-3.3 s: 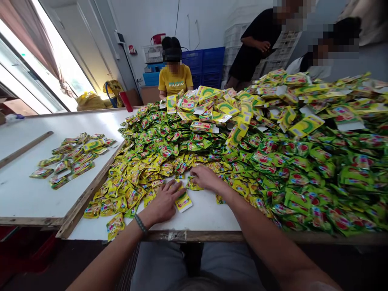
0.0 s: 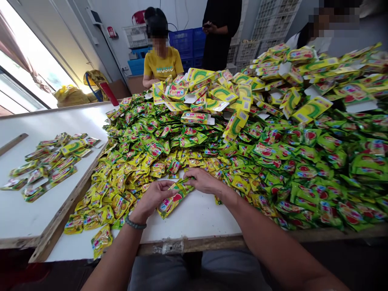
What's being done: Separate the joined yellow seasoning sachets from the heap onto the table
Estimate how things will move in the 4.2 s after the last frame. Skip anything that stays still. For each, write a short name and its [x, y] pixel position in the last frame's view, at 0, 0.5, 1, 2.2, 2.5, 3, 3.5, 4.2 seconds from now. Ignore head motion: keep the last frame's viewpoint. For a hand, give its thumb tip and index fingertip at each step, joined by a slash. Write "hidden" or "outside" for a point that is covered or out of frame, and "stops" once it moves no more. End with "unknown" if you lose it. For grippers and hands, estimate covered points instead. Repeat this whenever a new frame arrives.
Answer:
yellow printed carton: [173, 200] [173, 197] [175, 191] [20, 138] hidden hidden hidden hidden
green seasoning sachet: hidden hidden hidden hidden [176, 171] [183, 172] [178, 174] [186, 171]
yellow seasoning sachet: hidden hidden hidden hidden hidden [166, 169] [173, 179] [171, 178]
left hand: [179, 191]/[178, 187] [182, 190]/[181, 185] [182, 190]/[181, 184] [51, 138]/outside [159, 168]/[156, 164] [162, 164]/[164, 168] [174, 172]/[174, 168] [172, 172]/[165, 173]
right hand: [185, 183]/[184, 183] [182, 179]/[180, 172] [181, 176]/[181, 167] [186, 162]/[182, 157] [177, 175]/[175, 174] [183, 174]/[183, 168] [181, 167]/[183, 169] [181, 166]/[187, 167]

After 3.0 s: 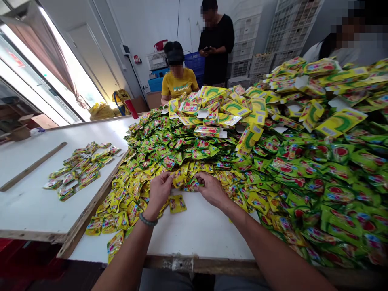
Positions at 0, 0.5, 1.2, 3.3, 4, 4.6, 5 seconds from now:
yellow printed carton: hidden hidden hidden hidden [188, 190] [186, 195] [185, 197]
green seasoning sachet: [195, 184] [190, 185] [198, 183] [188, 191] [207, 173] [199, 179] [198, 180]
yellow seasoning sachet: [178, 180] [185, 191] [183, 189] hidden hidden hidden hidden
left hand: [175, 175]/[177, 179] [186, 184]/[186, 179] [184, 183]/[177, 184] unknown
right hand: [195, 186]/[194, 180] [193, 179]/[195, 181] [193, 178]/[199, 179] [191, 192]/[185, 189] [201, 171]/[203, 168] [195, 178]/[200, 177] [194, 183]/[200, 180]

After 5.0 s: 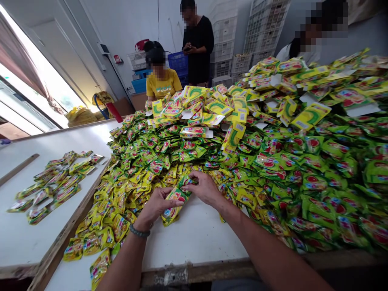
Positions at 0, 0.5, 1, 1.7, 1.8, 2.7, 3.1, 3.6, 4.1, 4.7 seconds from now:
green seasoning sachet: hidden hidden hidden hidden hidden hidden hidden [171, 185] [175, 188] [179, 190]
left hand: [182, 203]/[183, 199] [184, 204]/[183, 197] [187, 202]/[184, 197] [187, 206]/[185, 203] [175, 205]/[172, 203] [179, 176]/[179, 177] [180, 155]/[181, 157] [166, 182]/[161, 183] [172, 184]/[171, 178] [176, 187]/[171, 174]
right hand: [183, 187]/[189, 183] [183, 189]/[189, 186] [183, 187]/[185, 191] [177, 195]/[176, 186] [179, 191]/[177, 181] [183, 202]/[180, 202] [189, 198]/[182, 198] [185, 181]/[187, 180] [186, 178]/[189, 178] [185, 183]/[184, 179]

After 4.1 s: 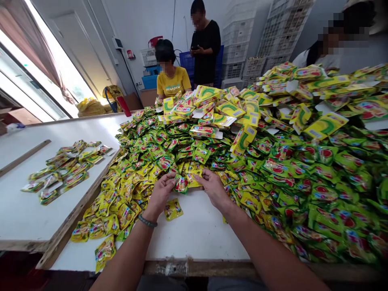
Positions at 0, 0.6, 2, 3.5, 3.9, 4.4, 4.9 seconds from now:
yellow printed carton: hidden hidden [159, 128] [185, 195] [184, 192] [184, 197] [43, 153]
green seasoning sachet: [181, 184] [185, 187] [191, 185] hidden hidden hidden hidden
left hand: [179, 180]/[177, 175] [182, 184]/[177, 171] [149, 122]/[150, 120] [186, 186]/[185, 186] [188, 190]/[186, 184] [189, 192]/[187, 190] [131, 159]/[128, 160]
right hand: [193, 176]/[195, 176] [191, 181]/[191, 177] [193, 182]/[193, 178] [194, 183]/[192, 178] [194, 181]/[195, 174] [193, 182]/[193, 168] [182, 191]/[179, 191]

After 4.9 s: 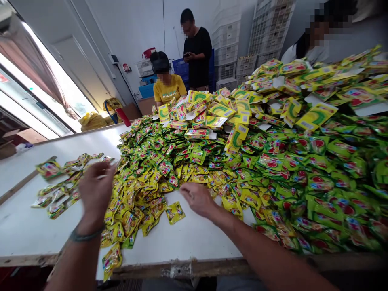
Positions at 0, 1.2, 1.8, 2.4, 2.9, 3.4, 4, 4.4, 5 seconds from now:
yellow printed carton: [200, 134] [200, 134] [200, 134] [200, 134] [200, 133] [181, 171] [179, 187] [177, 192] [182, 201]
yellow seasoning sachet: [175, 213] [175, 213] [193, 188] [187, 188] [194, 182] [198, 181] [193, 183] [201, 176] [197, 186]
green seasoning sachet: hidden [186, 187] [176, 188] [180, 184] [189, 189] hidden hidden hidden hidden
left hand: [131, 166]/[128, 168] [182, 182]/[182, 185] [177, 183]/[172, 185] [184, 186]/[178, 183] [187, 140]/[192, 130] [177, 180]/[174, 174] [177, 186]/[176, 180] [183, 190]/[180, 184] [187, 196]/[184, 195]
right hand: [182, 193]/[179, 193] [185, 180]/[186, 185] [188, 192]/[190, 185] [184, 185]/[186, 180] [190, 183]/[188, 180] [192, 179]/[192, 176] [188, 183]/[190, 177] [196, 173]/[198, 169] [196, 189]/[193, 184]

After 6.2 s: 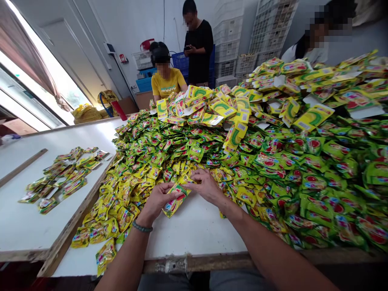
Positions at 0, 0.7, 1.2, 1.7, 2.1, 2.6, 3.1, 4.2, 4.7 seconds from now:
green seasoning sachet: hidden hidden hidden [162, 170] [177, 172] [178, 181] [179, 186] [184, 186] [187, 173]
yellow seasoning sachet: hidden hidden hidden hidden hidden [193, 176] [189, 187] [189, 178] [196, 171]
green seasoning sachet: hidden hidden hidden [178, 185] [172, 211] stops
yellow seasoning sachet: hidden hidden hidden hidden [193, 178] [197, 199] stops
left hand: [181, 194]/[182, 188] [177, 196]/[176, 197] [126, 162]/[122, 159] [164, 171]/[163, 172] [175, 174]/[171, 175] [180, 179]/[176, 177] [184, 183]/[179, 178] [165, 138]/[165, 132] [164, 114]/[171, 109]
right hand: [183, 185]/[189, 186] [178, 189]/[178, 202] [185, 179]/[184, 183] [178, 184]/[181, 194] [201, 171]/[196, 165] [197, 168]/[194, 169] [187, 179]/[188, 180] [187, 180]/[186, 179] [191, 168]/[190, 166]

